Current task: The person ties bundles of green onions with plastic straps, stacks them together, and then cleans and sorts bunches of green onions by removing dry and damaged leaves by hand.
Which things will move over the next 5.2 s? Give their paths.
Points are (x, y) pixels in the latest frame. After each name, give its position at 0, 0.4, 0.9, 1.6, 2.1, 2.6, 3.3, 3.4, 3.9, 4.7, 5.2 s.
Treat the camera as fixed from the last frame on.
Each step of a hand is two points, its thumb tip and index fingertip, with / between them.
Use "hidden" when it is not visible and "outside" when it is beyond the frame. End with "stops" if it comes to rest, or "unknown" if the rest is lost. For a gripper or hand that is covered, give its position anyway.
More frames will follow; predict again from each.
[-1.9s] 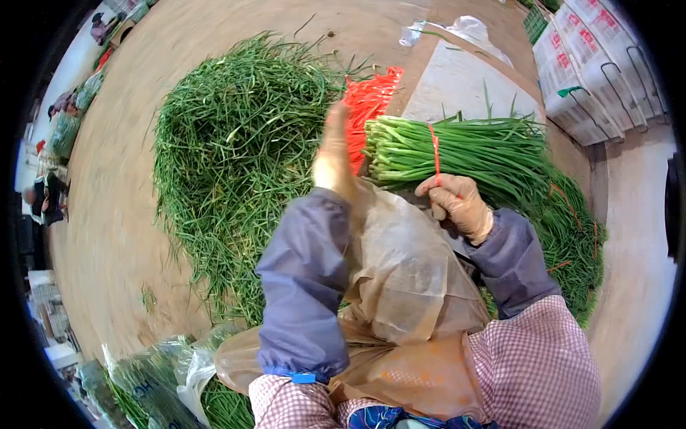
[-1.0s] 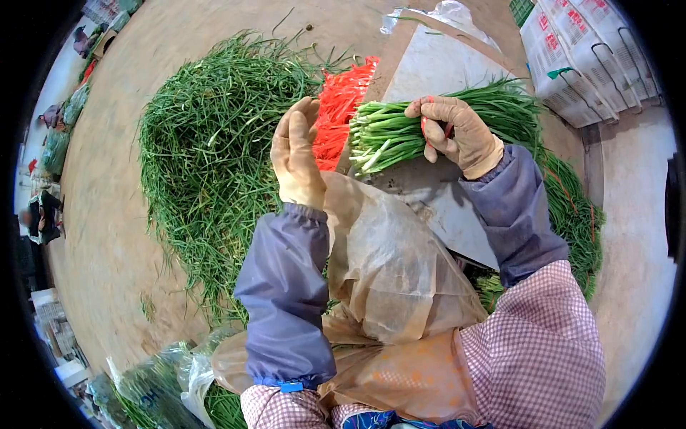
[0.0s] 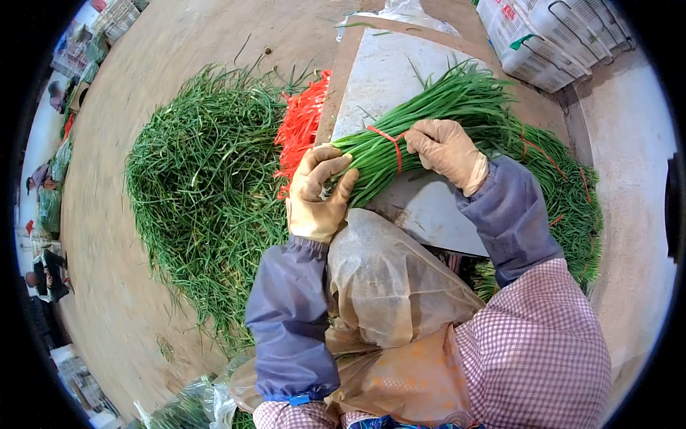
green onion bundle tied with red strap: (418, 131) (425, 133) (451, 128) (500, 135) (466, 140) (441, 141) (433, 139) (433, 141) (428, 154) (441, 140) (512, 152)
left hand: (356, 174)/(350, 160) (358, 162)/(336, 104) (383, 167)/(370, 113) (390, 184)/(392, 128) (392, 175)/(388, 125) (380, 197)/(362, 130) (375, 190)/(362, 138) (370, 187)/(359, 139) (379, 199)/(360, 139) (382, 170)/(378, 119) (406, 171)/(419, 135)
right hand: (406, 137)/(406, 150) (432, 137)/(440, 129) (411, 195)/(411, 209) (480, 134)/(470, 122) (399, 185)/(402, 151) (404, 160)/(407, 158) (385, 176)/(388, 168) (389, 184)/(391, 174) (415, 223)/(417, 217) (413, 223)/(409, 226) (455, 183)/(461, 114)

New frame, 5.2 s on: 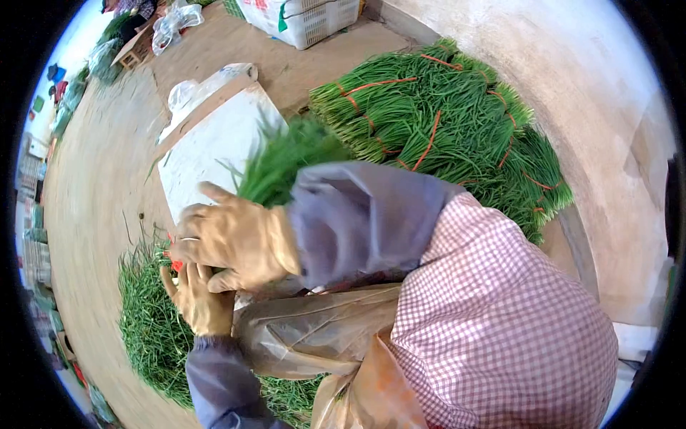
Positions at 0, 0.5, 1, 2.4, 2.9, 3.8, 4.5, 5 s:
green onion bundle tied with red strap: (273, 177) (288, 277) (293, 251) (399, 120) (474, 43) (466, 61) stops
left hand: (224, 274)/(203, 251) (210, 262)/(222, 217) (260, 247)/(248, 209) (267, 298)/(263, 300) (261, 298)/(262, 299) (266, 390)/(252, 386) (277, 399)/(267, 392) (286, 393)/(267, 385)
right hand: (218, 286)/(181, 243) (353, 303)/(297, 262) (365, 302)/(304, 228) (416, 160)/(420, 139) (483, 61)/(496, 46) (488, 83)/(491, 72) (451, 103)/(451, 92) (296, 167)/(292, 168)

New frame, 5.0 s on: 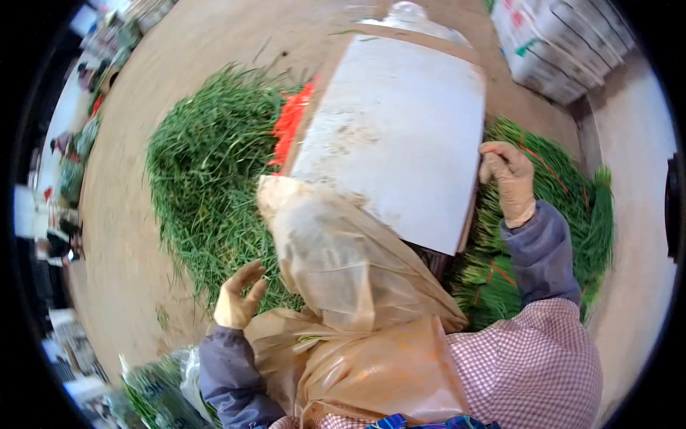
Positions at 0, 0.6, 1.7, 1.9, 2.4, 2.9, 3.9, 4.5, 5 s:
red plastic strap: hidden hidden hidden hidden (270, 174) (292, 128) hidden hidden hidden
left hand: (265, 285)/(258, 263) (240, 260)/(255, 244) (242, 269)/(252, 255) (241, 272)/(248, 257) (240, 277)/(244, 261) (239, 289)/(234, 267) outside outside outside
right hand: (487, 155)/(482, 152) (275, 170)/(278, 159) (278, 173)/(284, 165) (284, 179)/(287, 171) (268, 174)/(273, 175) (313, 39)/(312, 49) outside outside outside

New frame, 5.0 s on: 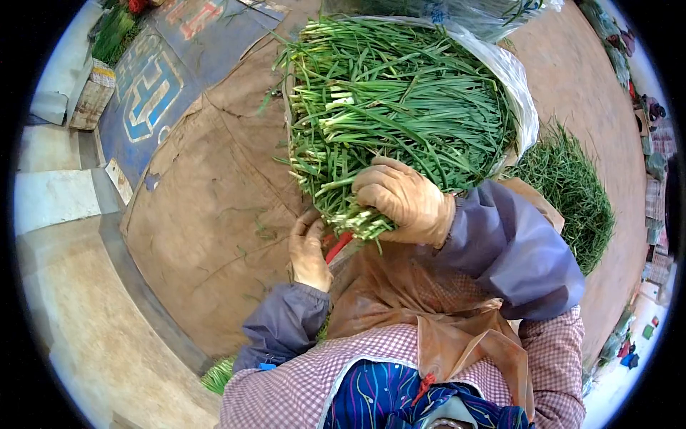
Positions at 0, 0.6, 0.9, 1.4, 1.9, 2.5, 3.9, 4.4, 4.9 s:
loose bunch of green onions: (370, 209) (381, 215) (391, 228) (449, 203) (396, 193) (463, 138) (537, 134) (619, 225) (548, 307)
left hand: (317, 222)/(318, 212) (328, 224)/(347, 214) (345, 233)/(360, 216) (362, 219)/(327, 176) (362, 165)/(364, 134) (393, 139)/(375, 94) (472, 142)/(463, 97) (446, 143)/(443, 110) (625, 315)/(632, 255)
right hand: (374, 231)/(357, 199) (376, 221)/(360, 201) (389, 231)/(383, 218) (437, 217)/(435, 177) (388, 190)/(377, 169) (440, 151)/(440, 92) (531, 105)/(540, 83) (655, 264)/(660, 251) (612, 298)/(619, 270)

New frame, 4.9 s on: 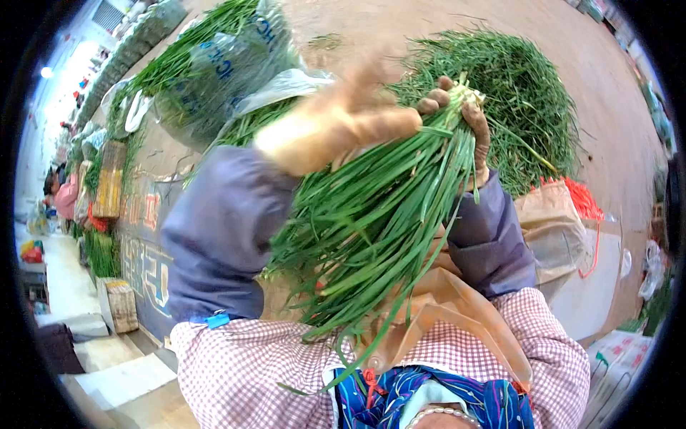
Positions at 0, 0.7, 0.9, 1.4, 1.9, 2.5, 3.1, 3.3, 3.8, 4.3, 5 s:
loose bunch of green onions: (381, 209) (444, 206) (463, 196) (443, 173) (414, 198) (448, 118) (355, 164) (367, 169) (364, 179) (362, 175) (368, 168)
left hand: (413, 111)/(398, 62) (469, 165)/(459, 137) (463, 189)/(463, 194) (465, 164)/(455, 171) (448, 173)/(440, 182) (447, 184)/(439, 166) (344, 238)/(343, 223) (363, 235)/(362, 213) (338, 250)/(344, 231) (328, 245)/(338, 242) (337, 245)/(349, 239)
right hand: (477, 105)/(448, 78) (517, 128)/(491, 98) (506, 130)/(476, 108) (446, 155)/(429, 155) (423, 166)/(403, 177) (453, 117)/(445, 113) (478, 97)/(472, 99) (404, 150)/(407, 123) (486, 123)/(491, 114) (479, 105)/(477, 111) (485, 139)/(484, 135)

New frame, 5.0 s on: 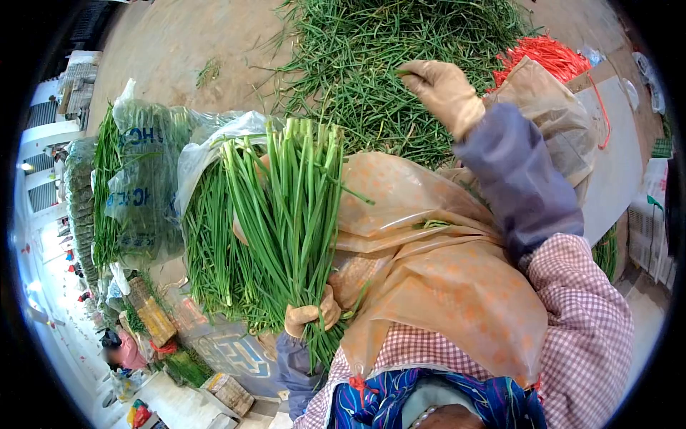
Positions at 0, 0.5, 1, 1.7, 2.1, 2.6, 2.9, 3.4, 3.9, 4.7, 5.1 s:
loose bunch of green onions: (295, 214) (293, 216) (291, 213) (291, 212) (294, 211) (296, 208) (296, 205) (295, 211) (301, 215) (318, 216) (330, 218)
left hand: (312, 313)/(323, 293) (315, 311)/(326, 296) (307, 311)/(326, 288) (310, 311)/(321, 298) (312, 310)/(325, 289) (312, 307)/(324, 292) (310, 307)/(325, 282) (314, 309)/(329, 284) (326, 307)/(334, 290) (333, 308)/(333, 280) (334, 313)/(333, 275)
right hand: (399, 79)/(396, 72) (310, 179)/(299, 158) (377, 63)/(379, 56) (426, 57)/(421, 62) (354, 133)/(357, 155) (360, 112)/(365, 131) (373, 130)/(366, 148) (446, 60)/(441, 55) (337, 173)/(338, 178) (303, 149)/(309, 151) (381, 50)/(389, 56)

